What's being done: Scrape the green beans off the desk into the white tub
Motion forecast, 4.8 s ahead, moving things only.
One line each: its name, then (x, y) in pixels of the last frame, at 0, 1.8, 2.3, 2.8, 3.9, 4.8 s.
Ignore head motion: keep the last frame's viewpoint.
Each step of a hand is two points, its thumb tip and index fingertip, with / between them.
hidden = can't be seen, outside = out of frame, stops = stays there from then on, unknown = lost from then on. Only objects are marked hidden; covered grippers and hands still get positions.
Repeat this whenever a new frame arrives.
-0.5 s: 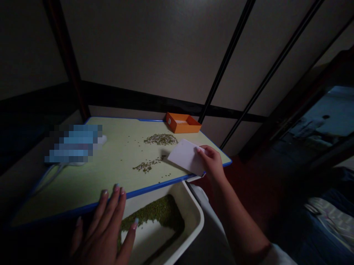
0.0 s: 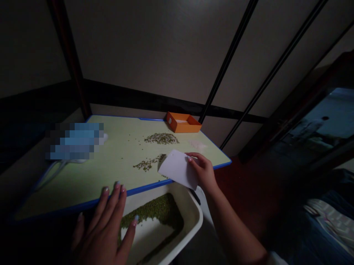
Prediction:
white plastic scraper: (178, 169) (189, 155) (180, 154) (186, 161) (179, 155) (176, 155)
right hand: (187, 158)/(186, 157) (197, 162)/(192, 161) (188, 158)/(185, 159) (198, 165)/(195, 165) (188, 159)/(185, 159) (187, 158)/(184, 159)

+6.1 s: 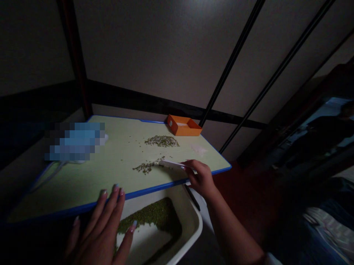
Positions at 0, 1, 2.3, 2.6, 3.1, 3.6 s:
white plastic scraper: (174, 164) (173, 164) (185, 163) (187, 168) (180, 176) (175, 175)
right hand: (186, 169)/(181, 169) (185, 169)/(181, 169) (198, 159)/(197, 161) (197, 159)/(196, 159) (190, 165)/(188, 163) (185, 163)/(183, 162)

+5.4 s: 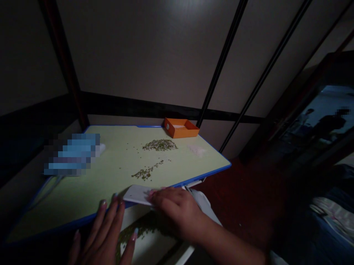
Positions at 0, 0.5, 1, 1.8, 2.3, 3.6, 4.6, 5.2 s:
white plastic scraper: (139, 195) (141, 173) (174, 154) (149, 160) (133, 162) (176, 186) (169, 177) (168, 179)
right hand: (155, 211)/(146, 203) (153, 184)/(145, 175) (181, 158)/(176, 156) (160, 162)/(152, 160) (143, 162)/(137, 163) (186, 184)/(179, 186) (185, 180)/(176, 181) (186, 181)/(177, 182)

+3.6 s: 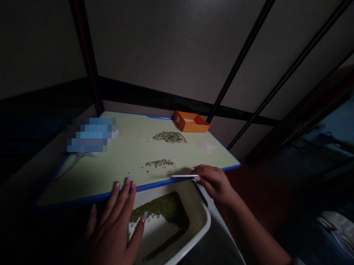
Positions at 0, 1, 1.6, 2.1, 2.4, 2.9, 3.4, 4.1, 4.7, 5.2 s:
white plastic scraper: (185, 177) (178, 167) (178, 169) (185, 175) (186, 175) (179, 181) (179, 183) (175, 185) (163, 173) (137, 165)
left hand: (142, 217)/(138, 188) (142, 215)/(137, 187) (143, 216)/(137, 187) (143, 216)/(137, 187) (142, 216)/(138, 187) (143, 216)/(138, 187) (142, 216)/(138, 188) (143, 216)/(138, 187) (138, 214)/(122, 188) (134, 215)/(112, 191)
right hand: (196, 177)/(189, 178) (194, 172)/(186, 172) (195, 173)/(186, 173) (200, 179)/(191, 178) (199, 179)/(190, 179) (197, 186)/(187, 185) (196, 186)/(185, 185) (194, 188)/(184, 188) (179, 180)/(170, 176) (151, 167)/(144, 168)

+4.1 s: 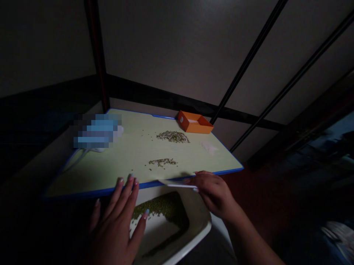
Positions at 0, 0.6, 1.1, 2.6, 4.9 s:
white plastic scraper: (178, 184) (167, 172) (141, 162) (155, 167) (177, 155)
left hand: (144, 213)/(141, 184) (140, 211)/(125, 184) (136, 211)/(116, 187) (135, 212)/(119, 186) unknown
right hand: (197, 188)/(187, 188) (182, 179)/(173, 175) (155, 165)/(148, 165) (161, 157)/(162, 163) (187, 162)/(179, 158)

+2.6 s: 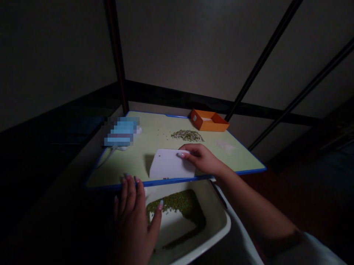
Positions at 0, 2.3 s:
white plastic scraper: (172, 164) (192, 153)
right hand: (178, 155)/(179, 160) (202, 160)/(195, 156)

